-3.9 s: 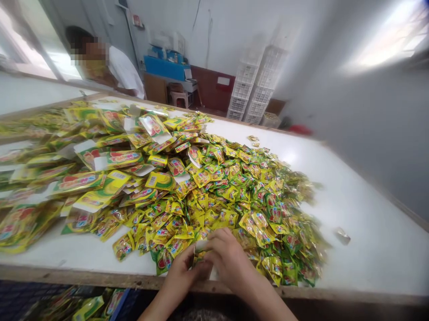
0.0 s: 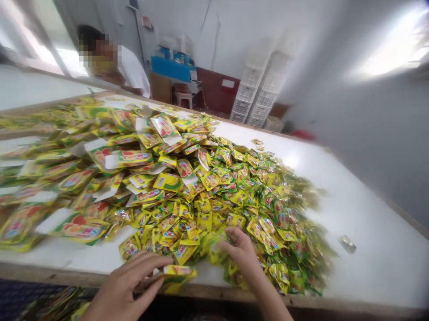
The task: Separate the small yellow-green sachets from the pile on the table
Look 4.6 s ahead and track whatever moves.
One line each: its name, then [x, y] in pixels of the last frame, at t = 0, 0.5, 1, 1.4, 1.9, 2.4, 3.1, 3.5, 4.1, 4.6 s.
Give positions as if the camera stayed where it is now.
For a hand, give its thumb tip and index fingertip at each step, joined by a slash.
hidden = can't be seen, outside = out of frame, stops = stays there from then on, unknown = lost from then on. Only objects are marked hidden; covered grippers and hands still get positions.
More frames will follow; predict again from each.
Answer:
yellow-green carton: [174, 276] [213, 265] [219, 261] [210, 263] [203, 257] [201, 262] [207, 270] [207, 266] [212, 270] [215, 270]
left hand: [162, 281]/[170, 264] [195, 255]/[195, 250] [222, 269]/[212, 262] [215, 256]/[202, 245] [198, 263]/[197, 243] [196, 268]/[198, 254] [205, 269]/[209, 256] [209, 271]/[213, 265] [210, 263]/[214, 256] [212, 261]/[215, 257]
right hand: [219, 242]/[223, 234] [232, 248]/[225, 233] [227, 252]/[220, 252] [228, 258]/[212, 253] [241, 256]/[235, 239] [224, 254]/[219, 252] [211, 264]/[211, 264] [214, 260]/[212, 267] [218, 263]/[214, 261] [219, 261]/[218, 258]

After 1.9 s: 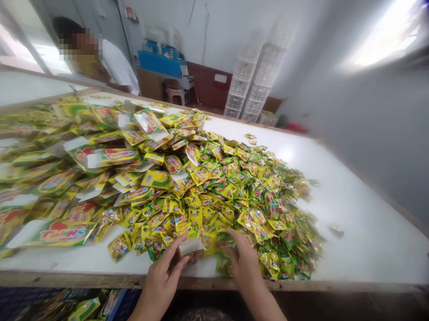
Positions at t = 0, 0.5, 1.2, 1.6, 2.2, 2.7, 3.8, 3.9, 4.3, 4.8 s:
yellow-green carton: [191, 251] [190, 255] [194, 262] [195, 258] [199, 261] [202, 261] hidden hidden hidden hidden
left hand: [186, 256]/[186, 237] [185, 262]/[188, 248] [194, 262]/[198, 250] [197, 264]/[202, 257] [198, 256]/[202, 249] [200, 254]/[203, 249] unknown
right hand: [230, 247]/[224, 231] [214, 246]/[208, 245] [198, 257]/[198, 256] [201, 252]/[199, 259] [205, 255]/[201, 254] [206, 253]/[206, 250] [252, 191]/[261, 177] [239, 184]/[249, 170] [212, 218]/[210, 196] [190, 263]/[183, 255]

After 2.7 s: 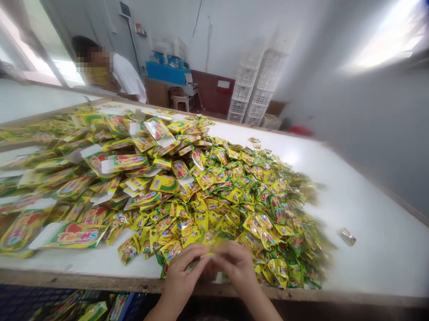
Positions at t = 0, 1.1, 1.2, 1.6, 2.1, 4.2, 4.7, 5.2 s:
yellow-green carton: [72, 236] [72, 236] [72, 236] [72, 236] [72, 236] [61, 245] [207, 263] [210, 264]
right hand: [214, 258]/[213, 255] [259, 195]/[267, 181] [245, 189]/[255, 174] [219, 222]/[217, 201] [198, 267]/[191, 259] unknown

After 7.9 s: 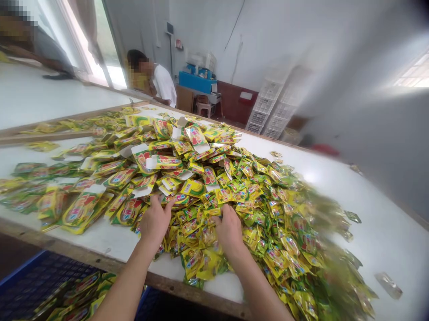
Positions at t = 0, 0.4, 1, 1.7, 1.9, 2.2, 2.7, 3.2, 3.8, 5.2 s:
yellow-green carton: [168, 200] [192, 223] [244, 274] [241, 275] [242, 276] [243, 274] [242, 283] [246, 278] [246, 276] hidden
small yellow-green sachets: [214, 218] [227, 230] [242, 256] [238, 259] [239, 265] hidden hidden hidden hidden hidden
right hand: [219, 218]/[220, 215] [230, 231]/[232, 227] [255, 264]/[245, 257] [248, 268]/[238, 260] [245, 272]/[235, 262] [240, 274]/[237, 275] [247, 279]/[245, 280] [246, 266]/[240, 266] [243, 266]/[244, 265] [231, 231]/[232, 226]

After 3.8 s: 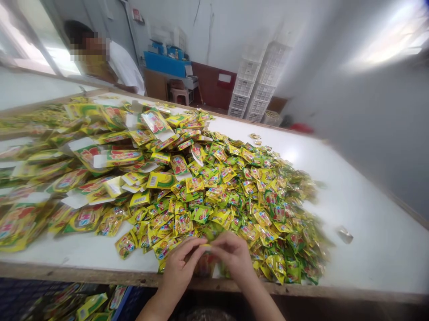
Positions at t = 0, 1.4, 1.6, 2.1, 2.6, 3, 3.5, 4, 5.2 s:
yellow-green carton: [161, 180] [161, 180] [161, 180] [161, 180] [161, 180] [161, 180] [153, 189] [205, 243] [210, 257]
small yellow-green sachets: hidden [201, 216] [195, 223] [191, 232] [196, 233] [202, 239] [209, 243] [228, 216] [218, 243]
left hand: [204, 248]/[206, 243] [140, 244]/[142, 241] [180, 225]/[179, 220] [180, 230]/[178, 227] [192, 239]/[188, 230] [173, 221]/[179, 211] [148, 199]/[153, 186] [212, 253]/[214, 234] [214, 259]/[217, 244]
right hand: [210, 249]/[212, 248] [199, 218]/[201, 212] [199, 224]/[200, 218] [193, 234]/[203, 230] [193, 244]/[202, 238] [206, 259]/[198, 254] [213, 259]/[206, 254] [225, 219]/[224, 211] [222, 253]/[215, 250]

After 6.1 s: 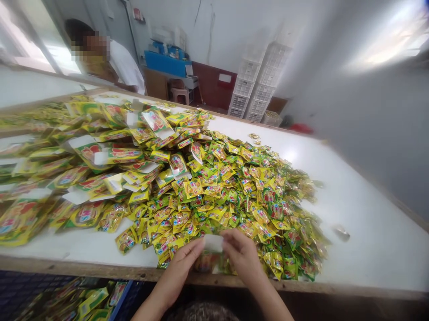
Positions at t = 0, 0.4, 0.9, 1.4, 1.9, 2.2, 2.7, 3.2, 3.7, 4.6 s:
yellow-green carton: [210, 255] [205, 258] [206, 259] [120, 264] hidden hidden hidden hidden hidden hidden
yellow-green carton: [139, 195] [139, 195] [139, 195] [139, 195] [139, 195] [139, 195] [136, 218] [174, 235] [206, 252] [206, 251]
small green sachets: hidden hidden hidden hidden [177, 257] [170, 258] [170, 259] [200, 211] [212, 229] hidden
left hand: [201, 243]/[209, 240] [202, 247]/[205, 238] [201, 259]/[207, 247] [140, 260]/[135, 240] [92, 259]/[95, 252] [128, 205]/[128, 204] [139, 219]/[132, 206] [179, 236]/[176, 224] [212, 241]/[215, 229] [210, 255]/[212, 240]
right hand: [220, 241]/[217, 237] [211, 245]/[207, 242] [217, 257]/[209, 249] [207, 240]/[201, 227] [184, 247]/[184, 246] [174, 253]/[180, 251] [175, 259]/[177, 256] [203, 217]/[205, 208] [219, 229]/[215, 221] [203, 259]/[204, 248]

